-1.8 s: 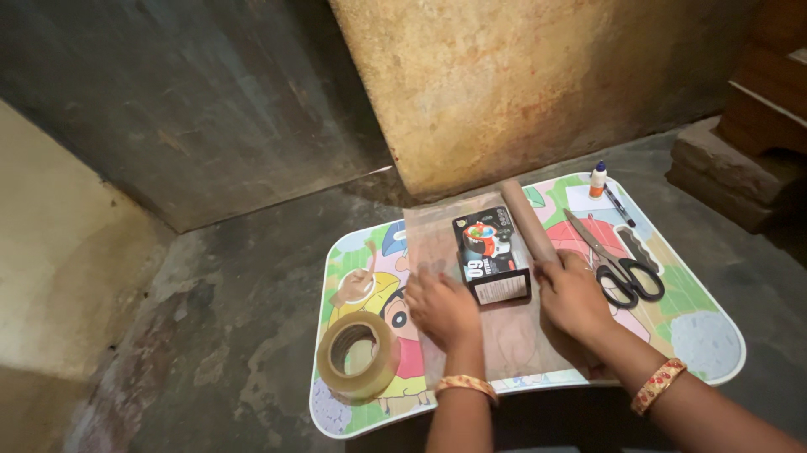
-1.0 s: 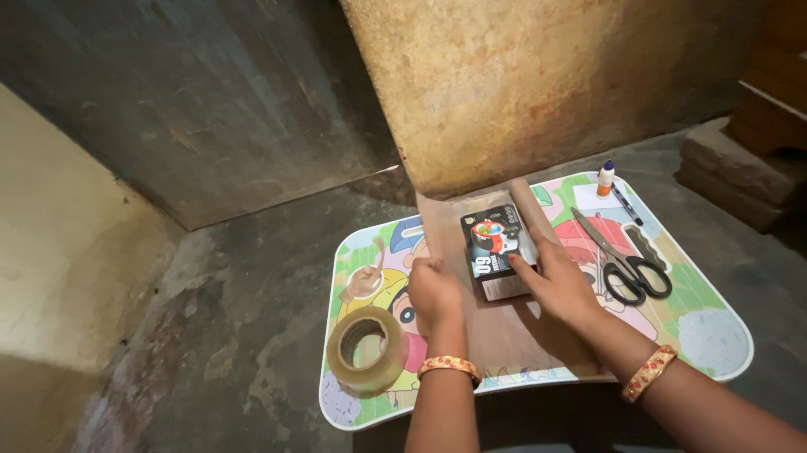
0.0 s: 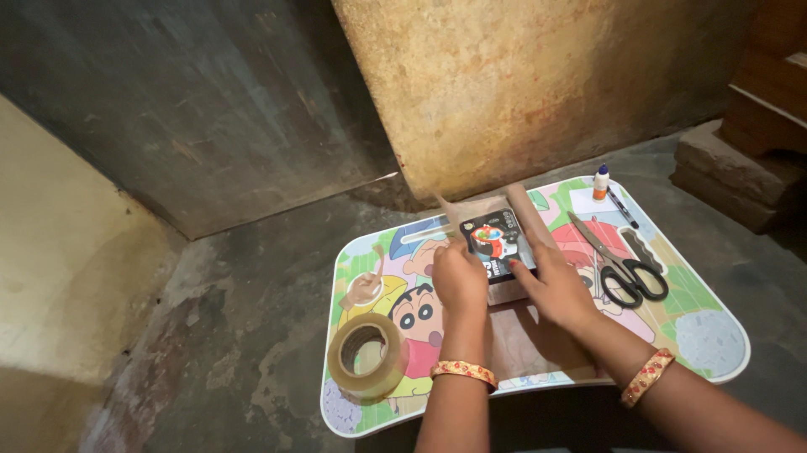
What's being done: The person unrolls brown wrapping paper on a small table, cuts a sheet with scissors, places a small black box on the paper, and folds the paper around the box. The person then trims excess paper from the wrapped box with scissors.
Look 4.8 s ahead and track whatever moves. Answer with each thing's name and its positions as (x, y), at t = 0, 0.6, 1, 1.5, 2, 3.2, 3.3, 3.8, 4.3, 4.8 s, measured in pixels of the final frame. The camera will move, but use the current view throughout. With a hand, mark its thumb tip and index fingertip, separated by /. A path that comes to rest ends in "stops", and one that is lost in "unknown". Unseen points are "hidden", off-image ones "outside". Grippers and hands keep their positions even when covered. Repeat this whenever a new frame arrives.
small black printed box: (498, 250) (500, 245) (509, 246) (516, 240) stops
brown wrapping paper roll: (522, 294) (524, 292) (528, 292) (530, 293) (531, 286) stops
left hand: (465, 254)/(465, 245) (471, 249)/(468, 232) (480, 242)/(476, 228) (493, 240)/(496, 244) (512, 256)/(501, 248) (519, 277)/(509, 267) (525, 277)/(510, 268) (504, 261)/(498, 245) (521, 261)/(484, 235) (543, 248)/(491, 232)
right hand: (513, 263)/(530, 229) (498, 288)/(520, 233) (517, 282)/(530, 235) (522, 277)/(528, 243) (470, 218)/(484, 209) (477, 210)/(490, 213) (478, 210)/(490, 213) (487, 211)/(496, 213) (488, 208)/(494, 214) (509, 213)/(511, 205)

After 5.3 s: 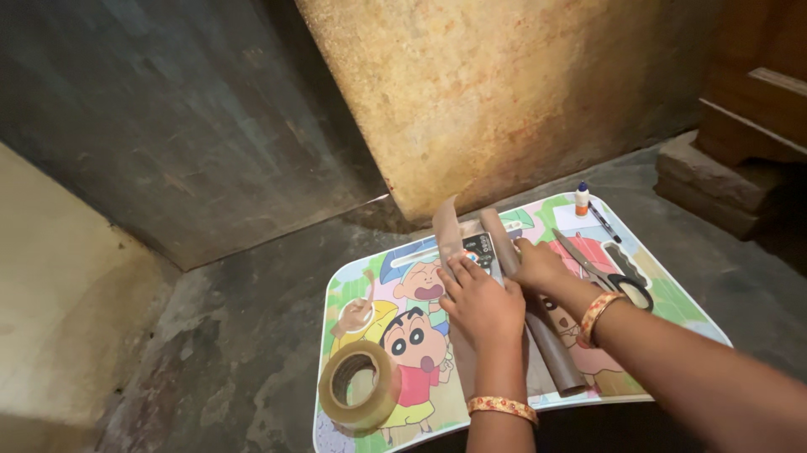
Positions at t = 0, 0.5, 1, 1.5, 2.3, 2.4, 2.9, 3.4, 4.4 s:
small black printed box: (482, 262) (475, 265) (469, 266) (469, 264) (470, 277) (464, 279) (465, 280) (457, 286) (441, 280)
brown wrapping paper roll: (509, 307) (510, 306) (510, 309) (516, 308) (516, 309) (513, 307) (514, 307) (499, 309) (490, 311)
left hand: (505, 281)/(459, 257) (500, 286)/(457, 256) (491, 288)/(453, 259) (489, 285)/(454, 259) (486, 272)/(442, 264) (467, 268)/(433, 272) (463, 274)/(439, 289) (406, 304)/(404, 296) (475, 287)/(410, 269)
right hand: (507, 282)/(518, 240) (509, 289)/(507, 256) (521, 292)/(517, 271) (524, 270)/(517, 222) (525, 268)/(524, 251) (533, 272)/(531, 260) (549, 279)/(547, 262) (540, 270)/(539, 262) (512, 312)/(524, 280)

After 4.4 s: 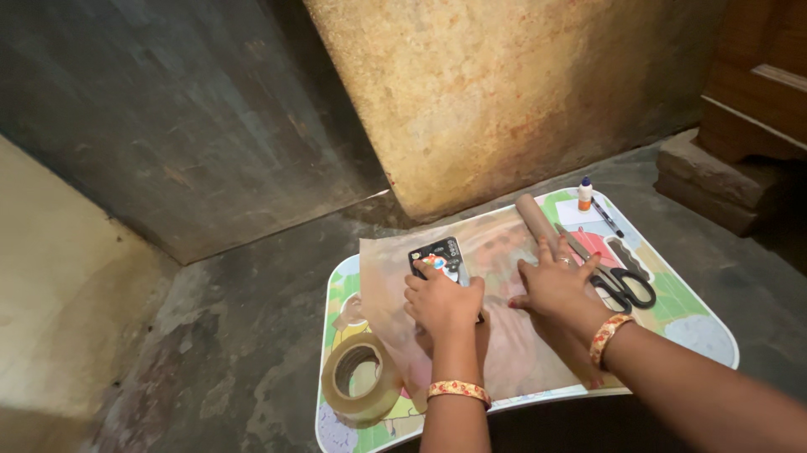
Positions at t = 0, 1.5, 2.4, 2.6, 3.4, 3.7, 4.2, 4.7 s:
small black printed box: (443, 273) (472, 272) (469, 290) stops
brown wrapping paper roll: (489, 306) (489, 306) (491, 302) (496, 302) (510, 307) (514, 307) (526, 300) (529, 302)
left hand: (477, 281)/(412, 263) (478, 247)/(439, 247) (387, 291)/(385, 290) (393, 281)/(395, 281) (450, 256)/(432, 245) (455, 256)/(447, 247) (479, 290)/(439, 263) (520, 281)/(511, 283)
right hand: (512, 306)/(524, 275) (507, 266)/(512, 251) (450, 279)/(449, 253) (451, 280)/(449, 252) (446, 252)/(448, 236) (426, 219)/(435, 234) (455, 231)/(463, 233) (488, 240)/(493, 240)

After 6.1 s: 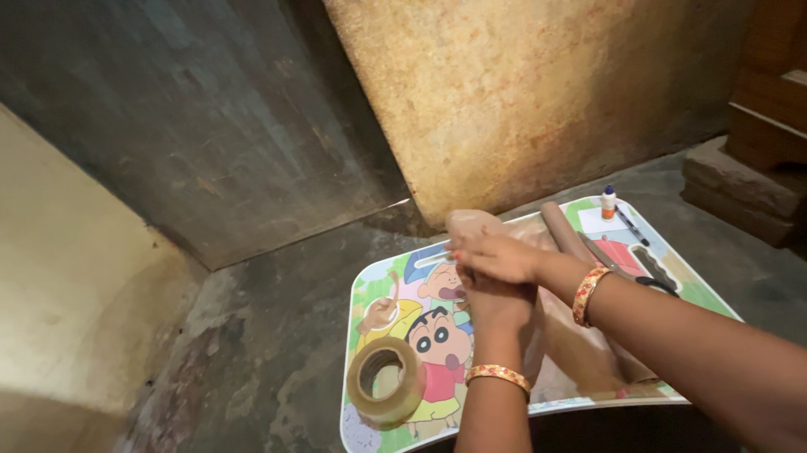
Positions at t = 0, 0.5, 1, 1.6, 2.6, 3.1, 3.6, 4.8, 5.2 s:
brown wrapping paper roll: (549, 307) (550, 310) (544, 310) (542, 310) (546, 305) (548, 306) (546, 295) (516, 294) (520, 297)
left hand: (525, 262)/(490, 228) (530, 272)/(502, 245) (474, 271)/(478, 275) (479, 258)/(467, 241) (523, 256)/(487, 231) (532, 252)/(493, 229) (526, 263)/(492, 232) (495, 251)/(488, 231) (482, 231)/(484, 232)
right hand: (462, 257)/(454, 253) (463, 254)/(453, 257) (476, 262)/(458, 249) (485, 256)/(476, 232) (534, 242)/(527, 227) (564, 267)/(551, 224) (544, 241)/(543, 210) (492, 238)/(497, 202) (487, 231)/(491, 211)

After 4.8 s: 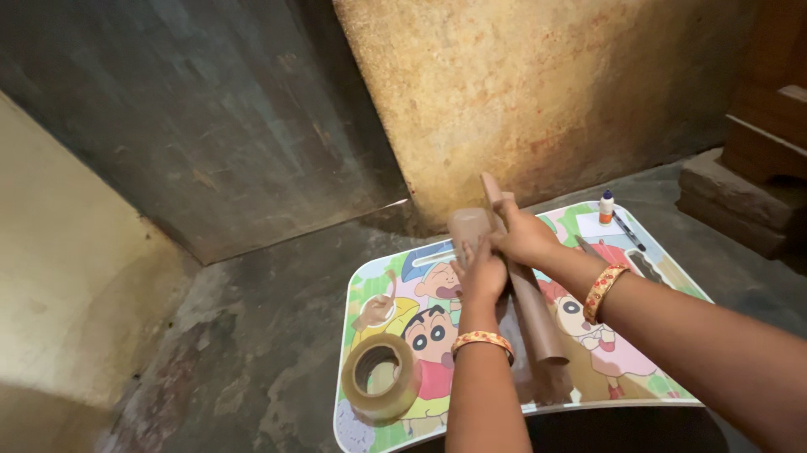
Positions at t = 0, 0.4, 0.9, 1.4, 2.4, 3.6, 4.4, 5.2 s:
left hand: (494, 253)/(488, 233) (483, 232)/(484, 234) (504, 232)/(490, 247) (490, 236)/(472, 250) (474, 263)/(457, 268) (472, 261)/(456, 256) (478, 257)/(453, 250) (468, 240)/(463, 236)
right hand: (493, 239)/(499, 204) (488, 232)/(493, 212) (509, 243)/(485, 213) (501, 260)/(493, 248) (492, 294)/(478, 258) (485, 269)/(479, 243) (497, 259)/(494, 234) (477, 241)/(473, 252)

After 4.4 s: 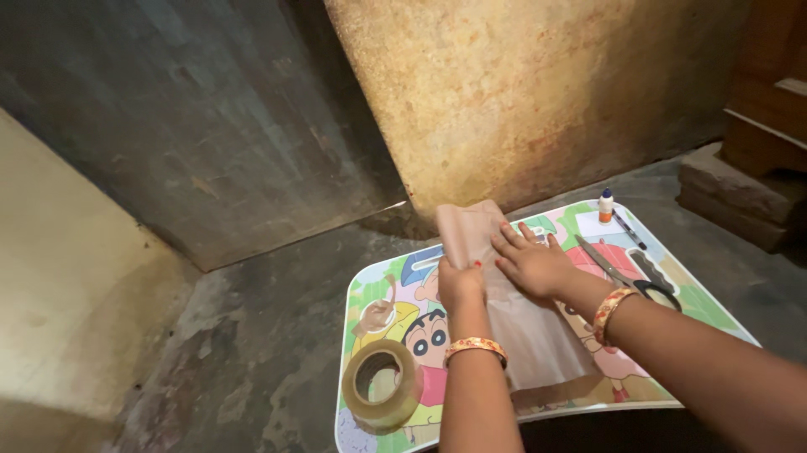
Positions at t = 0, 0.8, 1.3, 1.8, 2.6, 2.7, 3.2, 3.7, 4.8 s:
brown wrapping paper roll: (508, 296) (512, 294) (520, 289) (533, 281) (517, 287) (518, 289) (517, 306) (516, 311) (506, 313)
left hand: (479, 261)/(453, 255) (468, 244)/(463, 241) (472, 238)/(479, 246) (513, 262)/(485, 257) (471, 271)/(427, 258) (467, 274)/(424, 259) (461, 287)/(408, 266) (458, 289)/(410, 267) (577, 292)/(564, 263)
right hand: (498, 263)/(494, 237) (477, 246)/(473, 257) (483, 245)/(492, 247) (508, 219)/(514, 220) (520, 222)/(527, 224) (527, 221)/(531, 223) (558, 249)/(564, 252) (565, 273)/(572, 263) (595, 275)/(590, 267)

